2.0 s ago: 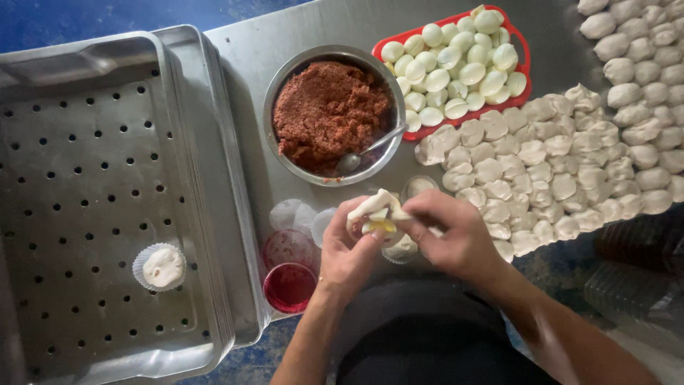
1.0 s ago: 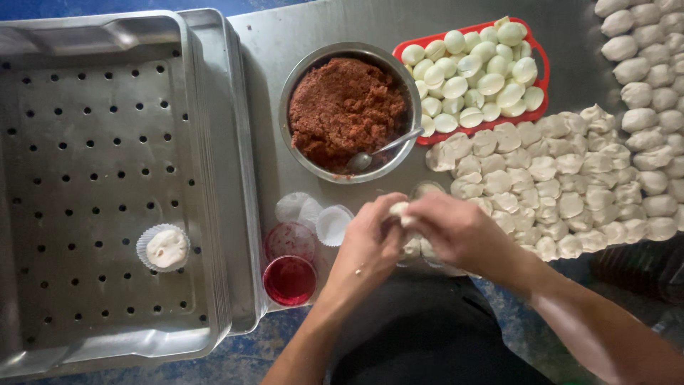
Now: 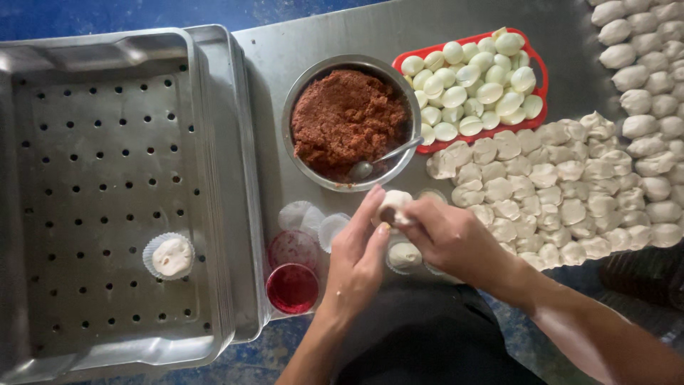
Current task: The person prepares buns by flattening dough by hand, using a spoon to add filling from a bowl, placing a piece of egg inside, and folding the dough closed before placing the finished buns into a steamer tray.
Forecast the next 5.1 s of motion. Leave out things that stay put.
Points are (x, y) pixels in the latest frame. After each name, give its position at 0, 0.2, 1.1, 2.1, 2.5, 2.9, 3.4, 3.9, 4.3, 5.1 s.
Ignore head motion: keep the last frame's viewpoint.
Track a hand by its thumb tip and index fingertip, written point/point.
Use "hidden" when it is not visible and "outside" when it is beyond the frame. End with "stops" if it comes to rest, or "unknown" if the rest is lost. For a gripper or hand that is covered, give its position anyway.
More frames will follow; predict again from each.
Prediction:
white filled bun: (394, 207) (394, 201) (384, 236) (386, 228) (392, 260) (357, 254) (344, 261) (359, 259) stops
white dough piece for a bun: (442, 164) (442, 164) (442, 164) (442, 164) (442, 164) (442, 164) (442, 164) (443, 157) (410, 201) (376, 243)
white paper liner: (335, 231) (335, 231) (335, 231) (335, 231) (335, 231) (335, 231) (337, 264) (361, 261) stops
left hand: (383, 225)/(380, 187) (374, 231)/(383, 198) (358, 221)/(400, 207) (361, 211)/(390, 196) (377, 242)/(402, 247) (343, 264)/(347, 256) (306, 235)/(330, 222) (321, 238)/(329, 237) (324, 210)/(348, 196) (313, 183)/(345, 139)
right hand: (399, 223)/(401, 207) (402, 222)/(402, 199) (403, 241)/(400, 228) (401, 236)/(403, 225) (410, 271)/(405, 253) (374, 267)/(361, 244) (361, 273)/(345, 251) (414, 188)/(418, 183) (417, 196)/(415, 195) (338, 214)/(343, 143)

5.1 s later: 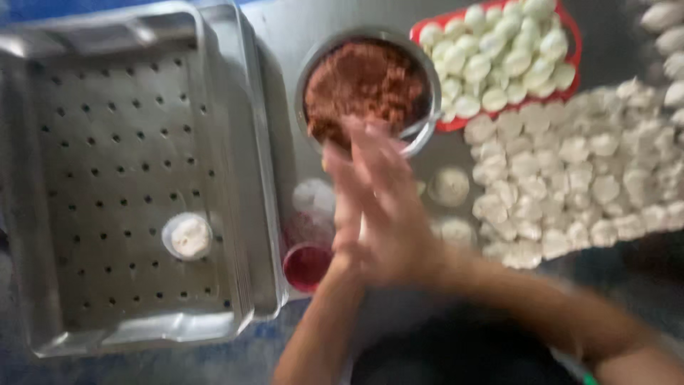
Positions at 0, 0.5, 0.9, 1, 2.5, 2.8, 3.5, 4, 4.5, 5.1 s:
metal spoon: (415, 128) (415, 128) (384, 121) (382, 129) (375, 137) (380, 133) (382, 111) (364, 122) (390, 126) (387, 138)
white dough piece for a bun: (382, 217) (348, 260) (325, 215) (334, 217) (346, 172) (347, 170) (326, 132) (343, 144) (340, 151) (345, 186)
left hand: (312, 158)/(344, 110) (375, 281)/(394, 238) (330, 222)/(328, 196) (331, 208)/(335, 197) (338, 170)/(344, 162) (340, 170)/(348, 161) (309, 129)/(321, 117) (334, 137)/(335, 125) (332, 154)/(336, 138) (335, 186)/(340, 169)
right hand: (340, 189)/(342, 112) (375, 262)/(377, 251) (398, 114)/(421, 91) (400, 129)/(423, 115) (392, 148)/(383, 143) (400, 140)/(388, 140) (418, 149)/(404, 124) (402, 149)/(388, 127) (397, 127)/(394, 115) (416, 183)/(407, 174)

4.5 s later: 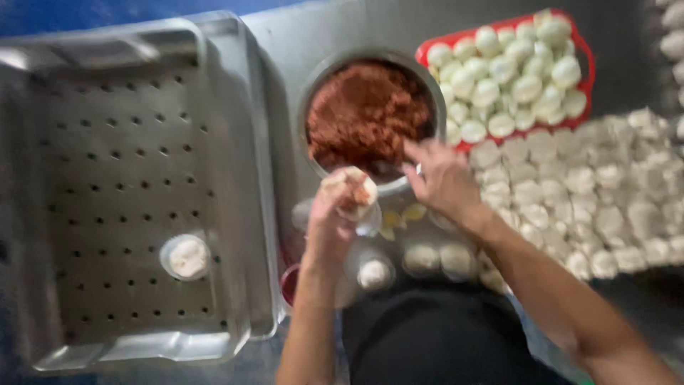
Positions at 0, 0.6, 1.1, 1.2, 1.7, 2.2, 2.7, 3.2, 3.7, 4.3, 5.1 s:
metal spoon: (404, 169) (399, 186) stops
white dough piece for a bun: (351, 192) (353, 223) (386, 232) (388, 234) (392, 257) (375, 227) (383, 233) (388, 244) (405, 261) (405, 260) (399, 240)
boiled egg wedge: (414, 213) (408, 213) (393, 233) (392, 238) (391, 251) (384, 236) (393, 243) hidden hidden hidden hidden
left hand: (342, 189)/(347, 172) (342, 220)/(348, 201) (392, 231)/(394, 214) (399, 238)/(398, 217) (401, 260)/(403, 226) (381, 240)/(359, 206) (394, 244)/(373, 212) (395, 256)/(385, 222) (407, 269)/(414, 244) (415, 266)/(421, 223) (393, 246)/(388, 204)
right hand: (410, 166)/(408, 152) (424, 214)/(415, 203) (410, 242)/(406, 228) (408, 250)/(404, 235) (419, 246)/(413, 232) (402, 246)/(410, 237) (417, 242)/(423, 230) (421, 254)/(425, 227) (430, 270)/(431, 240) (425, 264)/(422, 246) (420, 256)/(418, 247)

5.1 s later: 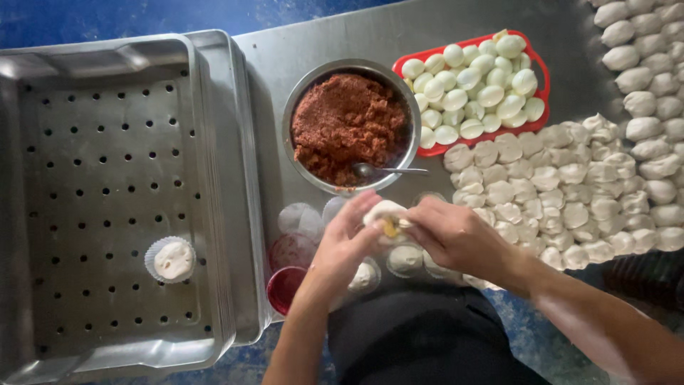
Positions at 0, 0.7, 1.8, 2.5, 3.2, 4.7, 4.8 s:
white filled bun: (362, 276) (362, 276) (362, 276) (362, 276) (362, 276) (362, 276) (329, 258)
white dough piece for a bun: (387, 220) (390, 208) (382, 234) (381, 219) (386, 226) (403, 220) (398, 210)
white paper liner: (364, 277) (364, 277) (364, 277) (364, 277) (364, 277) (364, 277) (341, 257)
left hand: (382, 226)/(377, 191) (375, 215)/(379, 190) (354, 224)/(392, 214) (339, 214)/(384, 191) (364, 216)/(385, 191) (337, 246)/(334, 235) (360, 275)/(358, 266)
right hand: (407, 233)/(405, 224) (400, 219)/(400, 207) (401, 241)/(401, 220) (401, 224)/(402, 208) (402, 236)/(403, 224) (393, 233)/(394, 209) (396, 228)/(395, 204)

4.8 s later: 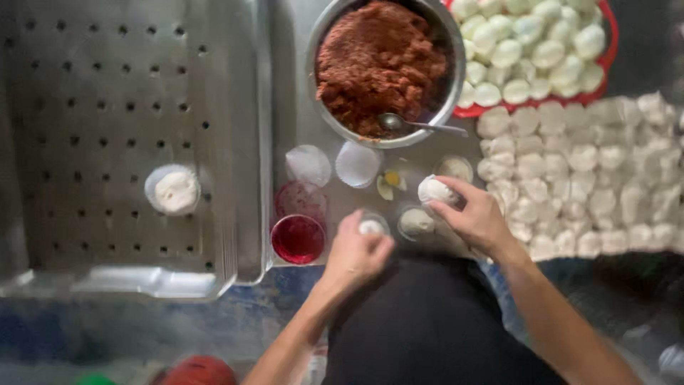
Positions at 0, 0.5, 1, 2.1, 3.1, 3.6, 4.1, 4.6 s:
white filled bun: (371, 228) (280, 301) hidden (194, 211) stops
white dough piece for a bun: (436, 191) (342, 224) (117, 253) (120, 219) (120, 219) (134, 219) (137, 189) (137, 189)
white filled bun: (416, 222) (416, 222) hidden (430, 219) (92, 211) (77, 193) stops
white filled bun: hidden hidden hidden (462, 230) (413, 194) (110, 169) (114, 153) (87, 139)
white filled bun: (455, 170) (455, 170) (455, 170) (455, 170) hidden hidden (69, 166) (91, 146)
white paper liner: (373, 227) (308, 285) hidden (190, 206) stops
left hand: (384, 247)/(382, 238) (300, 284)/(312, 281) (208, 266)/(191, 251) (428, 244)/(430, 233) (74, 220)/(78, 214) (121, 235)/(112, 220) (59, 154)/(58, 142) (123, 168)/(116, 157)
right hand: (435, 210)/(438, 185) (328, 248)/(318, 213) (86, 284)/(58, 254) (458, 242)/(472, 212) (376, 215)/(397, 177) (55, 200)/(14, 158) (116, 169)/(76, 148) (267, 214)/(263, 186)

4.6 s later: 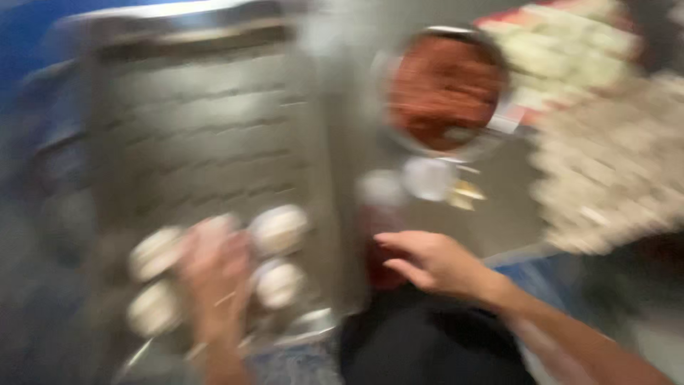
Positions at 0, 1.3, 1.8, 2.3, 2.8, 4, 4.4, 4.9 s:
metal spoon: (476, 132) (476, 132) (476, 132) (476, 132) (469, 130) (490, 134) (470, 153) (466, 158)
white filled bun: (217, 230) (263, 196) stops
white dough piece for a bun: hidden (620, 184) (602, 163) (535, 236) (469, 199) (471, 125) (471, 152) (454, 177)
left hand: (237, 245)/(227, 237) (570, 133)/(607, 107) (553, 124)/(556, 98) (538, 242)/(534, 231) (467, 194)/(465, 186) (454, 117)/(464, 111) (461, 148)/(460, 135) (447, 170)/(446, 163)
right hand: (399, 263)/(387, 236) (616, 162)/(625, 134) (620, 130)/(624, 66) (558, 208)/(559, 194) (510, 141)/(501, 137) (538, 145)/(531, 125) (507, 150)/(498, 147) (508, 152)/(495, 150)

